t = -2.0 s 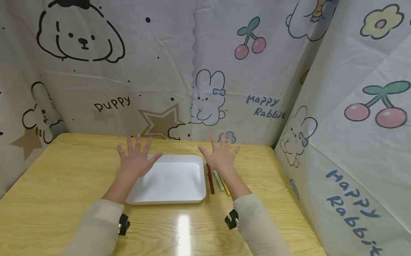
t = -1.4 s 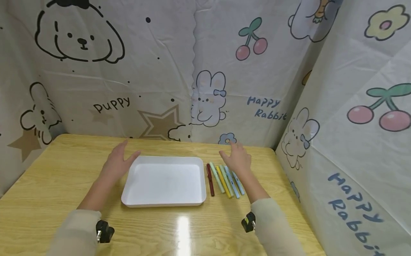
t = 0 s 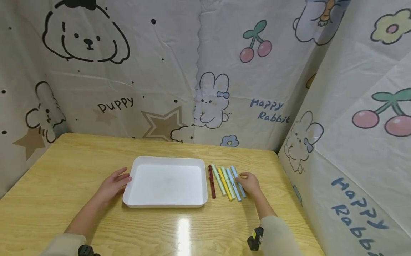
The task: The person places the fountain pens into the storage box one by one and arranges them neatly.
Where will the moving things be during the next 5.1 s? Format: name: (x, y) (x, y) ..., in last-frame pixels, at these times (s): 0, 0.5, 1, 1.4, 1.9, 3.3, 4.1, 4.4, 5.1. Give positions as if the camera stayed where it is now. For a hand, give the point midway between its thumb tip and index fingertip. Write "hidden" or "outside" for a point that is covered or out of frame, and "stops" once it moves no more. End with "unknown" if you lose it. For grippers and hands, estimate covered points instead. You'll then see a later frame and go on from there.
light blue fountain pen: (238, 182) (238, 182) (239, 182) (241, 181) (240, 178) (230, 175) (223, 177) (221, 178) (211, 181)
right hand: (237, 175) (236, 176) (236, 177) (238, 176) (237, 174) (226, 172) (220, 174) (217, 176) (208, 178)

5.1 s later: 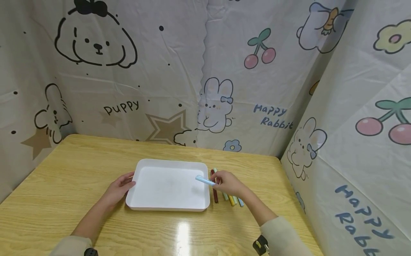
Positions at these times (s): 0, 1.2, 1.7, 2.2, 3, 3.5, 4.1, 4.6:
light blue fountain pen: (215, 185) (192, 191) (183, 194) (178, 196) (171, 203) stops
right hand: (210, 182) (188, 188) (180, 191) (176, 193) (170, 199) (171, 200) (170, 200) (172, 194)

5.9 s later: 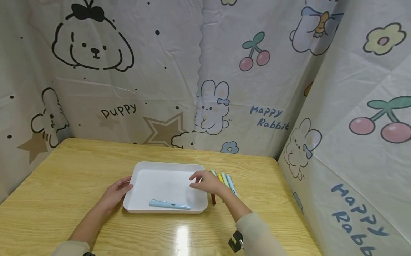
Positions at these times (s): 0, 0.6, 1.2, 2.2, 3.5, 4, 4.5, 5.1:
light blue fountain pen: (232, 186) (232, 186) (232, 186) (232, 186) (237, 189) (235, 186) (228, 182) (219, 183)
right hand: (190, 181) (202, 178) (218, 175) (231, 182) (234, 183) (232, 180) (225, 178) (215, 178)

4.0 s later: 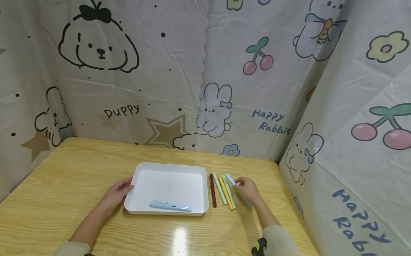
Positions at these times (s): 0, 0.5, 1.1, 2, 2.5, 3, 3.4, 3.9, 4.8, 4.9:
light blue fountain pen: (238, 188) (231, 185) (221, 185) (209, 187) (204, 188) (196, 189) (189, 191) (181, 194) (174, 199) (175, 199)
right hand: (233, 183) (227, 181) (217, 181) (205, 183) (199, 185) (192, 185) (184, 188) (176, 192) (171, 196) (171, 196)

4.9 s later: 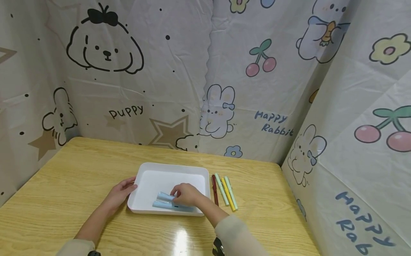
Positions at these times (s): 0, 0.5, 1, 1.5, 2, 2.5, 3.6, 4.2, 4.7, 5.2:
pale green fountain pen: (231, 192) (231, 192) (231, 192) (231, 192) (231, 192) (231, 192) (231, 192) (231, 192) (238, 195) (242, 195)
right hand: (173, 196) (172, 198) (172, 198) (176, 192) (183, 184) (197, 178) (227, 181) (229, 185) (230, 186) (233, 187)

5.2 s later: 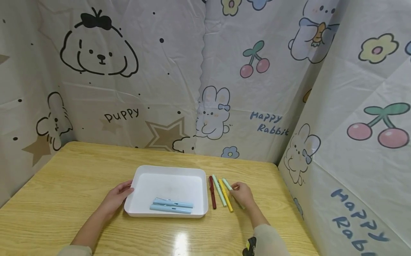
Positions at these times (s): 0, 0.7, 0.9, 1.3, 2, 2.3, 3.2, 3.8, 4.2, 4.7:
pale green fountain pen: (234, 193) (232, 187) (230, 187) (227, 187) (220, 188) (214, 189) (198, 190) (190, 190) (185, 191) (180, 195)
right hand: (230, 187) (228, 182) (226, 181) (222, 181) (216, 182) (211, 183) (197, 185) (190, 185) (184, 187) (179, 191)

